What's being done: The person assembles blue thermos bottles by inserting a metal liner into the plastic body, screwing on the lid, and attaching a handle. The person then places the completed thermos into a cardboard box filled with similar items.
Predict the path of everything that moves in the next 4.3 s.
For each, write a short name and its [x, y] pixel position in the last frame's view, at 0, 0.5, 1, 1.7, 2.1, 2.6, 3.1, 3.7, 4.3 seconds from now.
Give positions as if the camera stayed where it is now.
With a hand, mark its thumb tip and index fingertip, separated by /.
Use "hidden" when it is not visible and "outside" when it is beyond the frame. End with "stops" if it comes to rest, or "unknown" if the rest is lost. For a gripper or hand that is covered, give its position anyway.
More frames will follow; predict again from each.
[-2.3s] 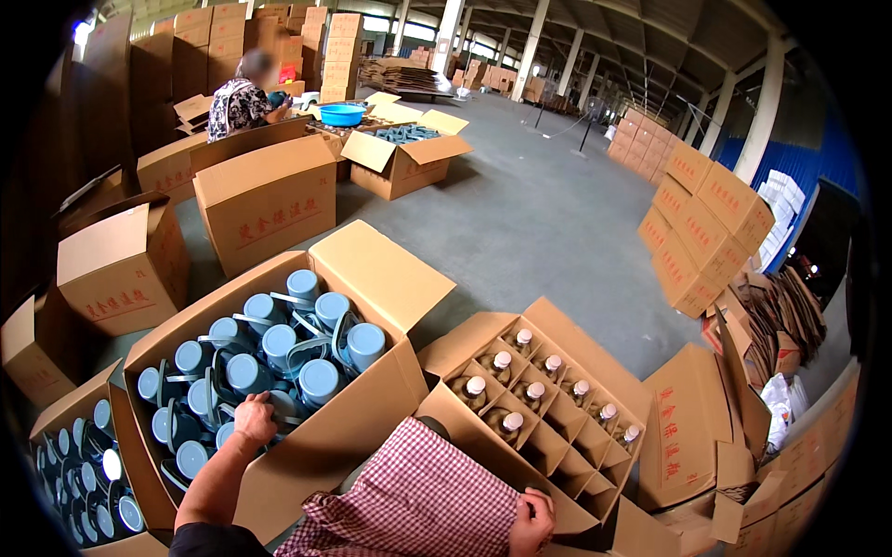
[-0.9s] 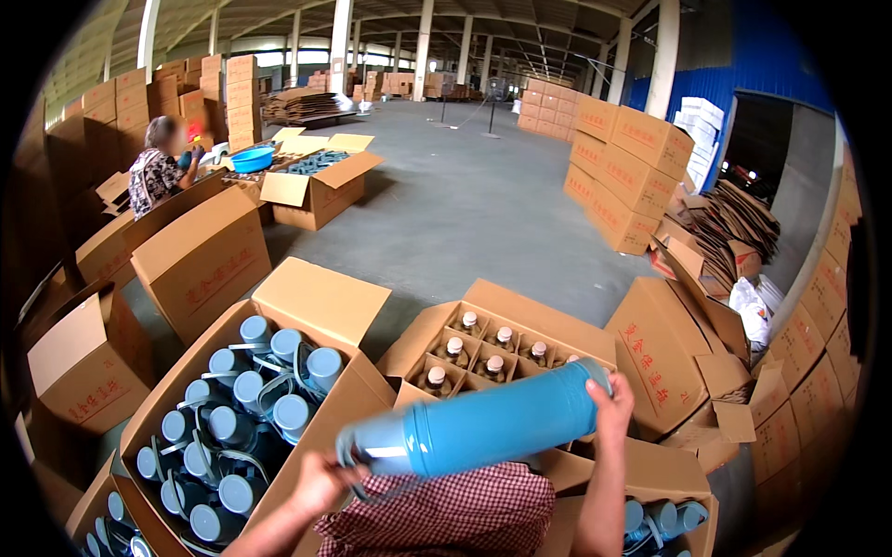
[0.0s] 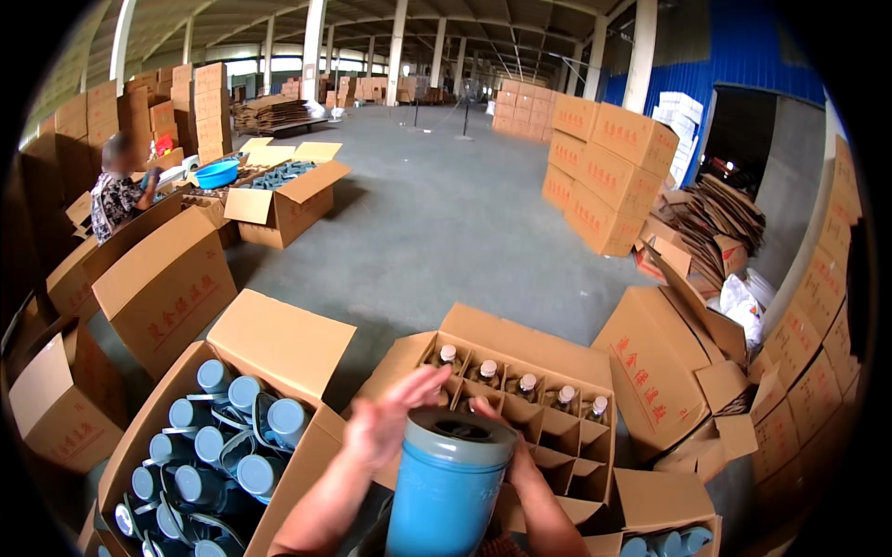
blue thermos body: [443, 499] [379, 484] [379, 484] [379, 484] [379, 484] [379, 484] [460, 538] [446, 530] [459, 506]
gray round screw lid: [460, 432] [383, 386] [368, 381] [371, 316] [363, 402] [405, 368] [490, 456] [470, 453] [493, 451]
shiny silver thermos liner: hidden hidden [455, 456] [460, 352] [501, 411] [467, 470] hidden hidden hidden
left hand: [363, 397]/[433, 365] [358, 371]/[361, 363] [338, 364]/[363, 371] [435, 303]/[477, 314] [424, 395]/[439, 416] [358, 365]/[354, 346] [468, 506]/[481, 461] [468, 501]/[456, 465] [479, 458]/[470, 442]
right hand: [506, 424]/[481, 398] [426, 397]/[417, 390] [449, 460]/[448, 438] [500, 402]/[488, 326] [582, 371]/[550, 339] [496, 458]/[479, 437] [563, 459]/[528, 451] [522, 452]/[509, 458] [564, 428]/[507, 404]

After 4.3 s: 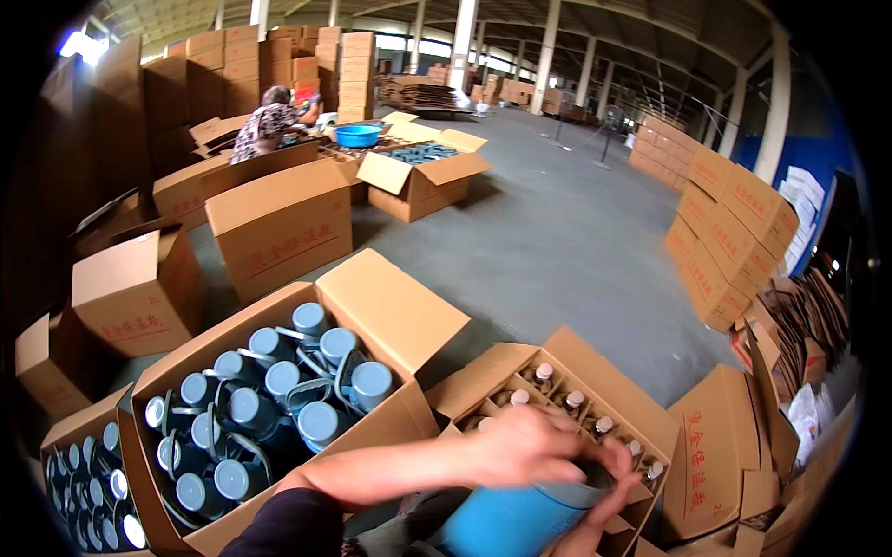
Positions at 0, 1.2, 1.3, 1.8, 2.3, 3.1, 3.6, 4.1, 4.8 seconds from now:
blue thermos body: [513, 519] [502, 525] [504, 530] outside outside [411, 505] [387, 504] [354, 472] [240, 429]
gray round screw lid: [574, 478] [556, 469] [558, 473] [521, 553] [599, 512] [370, 401] [299, 422] [266, 410] hidden
left hand: [564, 479]/[561, 461] [529, 458]/[534, 463] [523, 431]/[540, 450] [529, 494]/[543, 525] [497, 529]/[497, 517] [374, 483]/[393, 474] [305, 454]/[311, 458] [259, 463]/[252, 464] [243, 488]/[236, 465]
right hand: [642, 479]/[602, 439] [625, 472]/[561, 464] [621, 484]/[571, 472] outside/[523, 551] [607, 493]/[607, 490] outside outside [503, 526]/[515, 498] [279, 413]/[278, 397]

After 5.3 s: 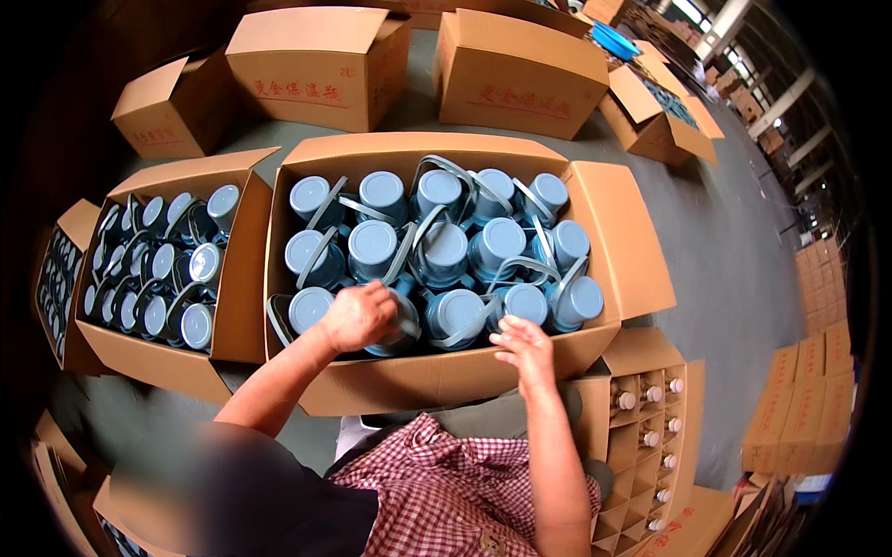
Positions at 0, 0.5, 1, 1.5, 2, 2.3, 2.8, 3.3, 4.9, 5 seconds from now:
blue thermos body: [394, 323] [509, 270] [635, 481] [627, 500] [648, 452] [648, 452] [648, 452] [648, 452] [629, 505] [632, 506]
gray round screw lid: hidden [611, 391] [719, 462] [680, 464] [701, 398] [667, 379] [663, 377] [730, 388] [708, 489] [710, 492]
shiny silver thermos liner: [648, 439] [648, 439] [648, 439] [648, 439] [648, 439] [635, 430] [732, 434] [753, 461] hidden hidden
left hand: [388, 332]/[386, 315] [390, 83]/[366, 56] [513, 451]/[496, 457] [688, 401]/[689, 394] [716, 370]/[699, 365] [677, 357]/[673, 366] [657, 398]/[661, 411] [749, 416]/[744, 429] [726, 466]/[701, 470] [727, 473]/[702, 474]
right hand: [502, 334]/[504, 318] [552, 354]/[534, 339] [718, 457]/[709, 461] [700, 509]/[693, 460] [688, 411]/[689, 395] [624, 429]/[644, 422] [719, 437]/[749, 412] [774, 479]/[781, 450] [711, 511]/[699, 494] [711, 507]/[704, 488]

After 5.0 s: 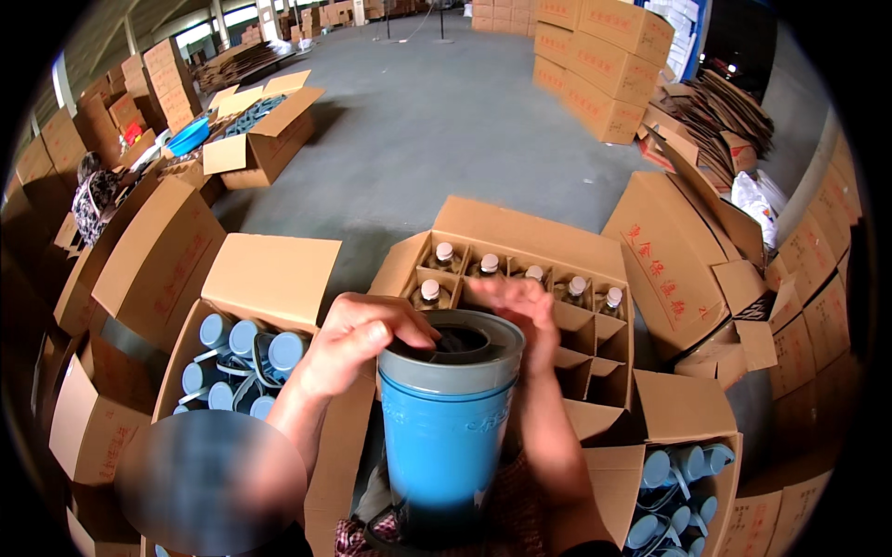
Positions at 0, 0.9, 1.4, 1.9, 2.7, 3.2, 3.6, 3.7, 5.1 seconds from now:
blue thermos body: [445, 439] [413, 458] [431, 456] [438, 439] [459, 454] [438, 454] [429, 459] [424, 459] [390, 448]
gray round screw lid: [453, 347] [415, 362] [453, 347] [445, 361] [520, 370] [495, 362] [496, 367] [471, 381] [346, 330]
left hand: [393, 342]/[430, 346] [435, 412]/[421, 366] [475, 382]/[462, 360] [379, 337]/[406, 348] [504, 385]/[501, 354] [458, 385]/[460, 362] [473, 400]/[451, 387] [439, 411]/[429, 394] [346, 443]/[361, 439]
right hand: [547, 292]/[506, 303] [472, 304]/[444, 339] [468, 297]/[431, 322] [552, 337]/[503, 345] [557, 325]/[488, 309] [559, 330]/[465, 339] [533, 309]/[458, 341] [529, 323]/[464, 360] [452, 413]/[444, 374]

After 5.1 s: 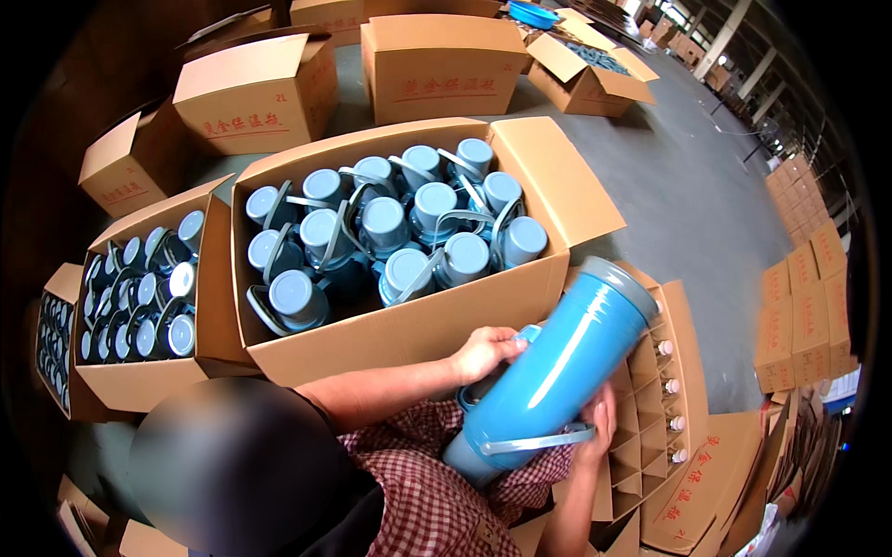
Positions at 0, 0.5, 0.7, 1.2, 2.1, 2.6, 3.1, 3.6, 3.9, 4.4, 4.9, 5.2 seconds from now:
blue thermos body: [551, 379] [439, 334] [401, 320] [401, 263] [372, 234] [346, 261] [346, 292] stops
gray round screw lid: [620, 285] [427, 200] [378, 186] [312, 284] [320, 305] hidden hidden hidden hidden hidden hidden hidden
blue thermos body: [295, 298] [295, 298] [295, 298] [295, 298] [268, 298] [270, 299] [277, 297] [229, 244] [372, 206] [604, 367] [558, 385] [557, 368]
left hand: [521, 341]/[527, 349] [386, 319]/[402, 317] [339, 295]/[366, 305] [324, 245]/[324, 237] [318, 287]/[318, 271] [271, 307]/[249, 280] [277, 311]/[242, 282] [205, 222]/[200, 187] [437, 437]/[509, 358] [496, 471]/[545, 472] [288, 291]/[287, 300] [319, 329]/[312, 332]
right hand: [610, 404]/[619, 377] [430, 463]/[407, 431] [393, 437]/[401, 411] [501, 226]/[488, 215] [436, 191]/[430, 191] [405, 239]/[408, 233] [390, 302]/[390, 288] [427, 301]/[421, 295] [523, 254]/[490, 242] [655, 319]/[627, 306] [682, 349]/[649, 345] [684, 314]/[655, 319]

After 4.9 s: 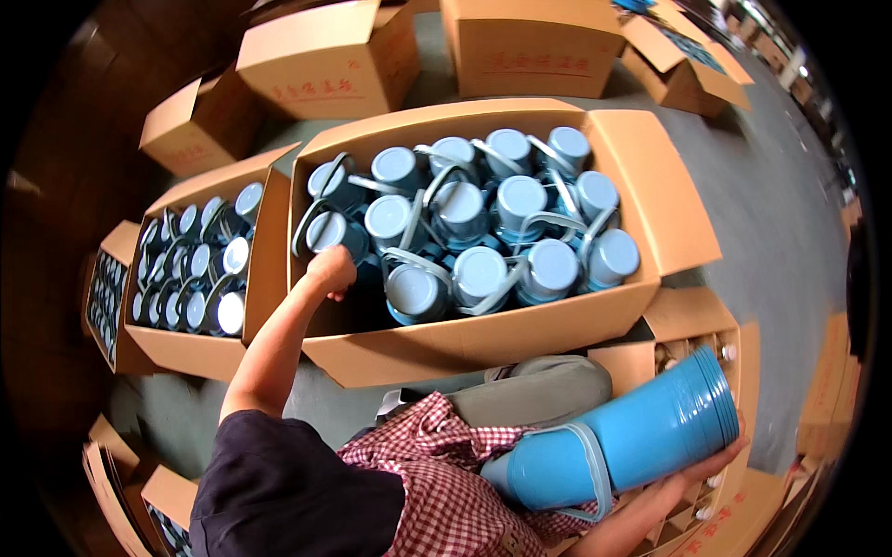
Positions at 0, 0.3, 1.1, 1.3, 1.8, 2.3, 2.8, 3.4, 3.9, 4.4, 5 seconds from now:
blue thermos body: [620, 443] [625, 422] [632, 395] [628, 354] [712, 351] [769, 390] [769, 390] [769, 390] [769, 390] [703, 457] [728, 461]
gray round screw lid: hidden hidden hidden hidden hidden [641, 205] [689, 276] [779, 293] [747, 273] [767, 329] [748, 414]
shiny silver thermos liner: [704, 365] [704, 365] [704, 365] [704, 365] [704, 365] [691, 354] [768, 355] [801, 403] [728, 423] [736, 431] hidden
left hand: [357, 274]/[356, 283] [387, 310]/[380, 312] [380, 329]/[378, 325] [376, 324]/[375, 316] [348, 287]/[344, 269] [634, 175]/[630, 173] [692, 290]/[696, 314] [801, 316]/[805, 356] [742, 226]/[747, 236] [769, 310]/[765, 278] [762, 406]/[756, 401]
right hand: [747, 436]/[720, 420] [763, 404]/[735, 399] [758, 368]/[724, 365] [740, 352]/[708, 346] [723, 350]/[695, 340] [682, 356]/[694, 345] [767, 353]/[786, 319] [828, 404]/[830, 363] [731, 407]/[732, 397] [741, 434]/[749, 410] [762, 458]/[743, 420]

